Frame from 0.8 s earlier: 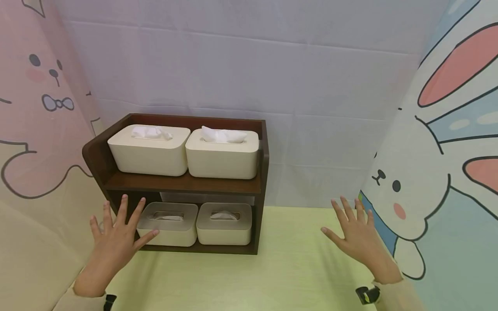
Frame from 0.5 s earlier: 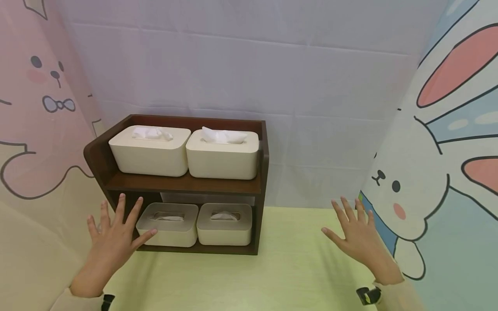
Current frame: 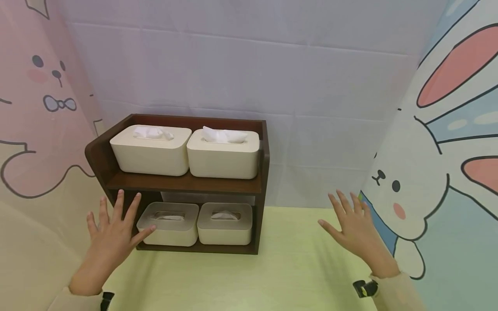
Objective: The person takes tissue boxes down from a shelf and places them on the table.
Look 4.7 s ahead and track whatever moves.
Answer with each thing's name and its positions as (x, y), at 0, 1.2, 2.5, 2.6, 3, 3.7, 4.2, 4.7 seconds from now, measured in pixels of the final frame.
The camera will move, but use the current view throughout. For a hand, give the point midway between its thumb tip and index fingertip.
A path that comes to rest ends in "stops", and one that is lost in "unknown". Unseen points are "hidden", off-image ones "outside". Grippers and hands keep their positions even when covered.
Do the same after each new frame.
dark brown wooden shelf: (186, 184) (186, 184) (186, 183) (186, 183) (186, 184) (189, 183) (198, 185) (208, 185)
left hand: (146, 210) (130, 166) (95, 150) (95, 150) (96, 150) (99, 150) (110, 152) (121, 152)
right hand: (323, 208) (274, 159) (263, 150) (263, 150) (263, 150) (266, 151) (276, 151) (286, 151)

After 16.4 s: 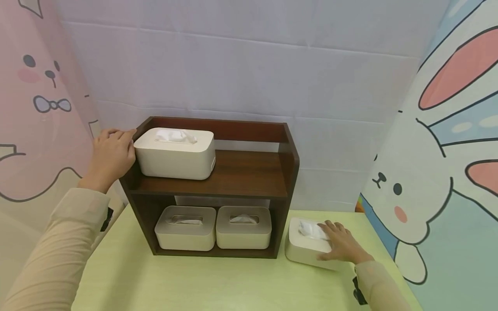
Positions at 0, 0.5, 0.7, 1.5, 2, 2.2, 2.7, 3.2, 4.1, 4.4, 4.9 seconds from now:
cream tissue box: (316, 243) (316, 241) (316, 239) (314, 233) stops
right hand: (316, 240) (319, 239) (322, 237) (322, 231) (322, 230) (323, 229) (321, 218) (315, 200) (294, 167) (276, 162) (246, 162)

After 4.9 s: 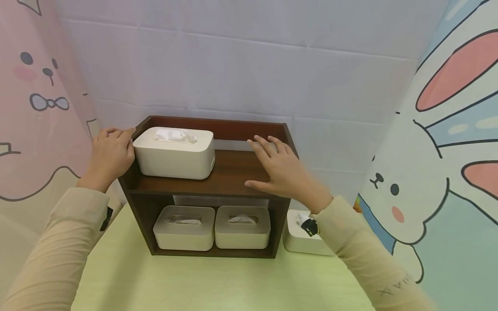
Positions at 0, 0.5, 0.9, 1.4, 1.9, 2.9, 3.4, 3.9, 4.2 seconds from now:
right hand: (246, 162) (222, 164) (209, 158) (199, 152) (194, 148) (193, 151) (192, 149) (186, 146) (186, 147)

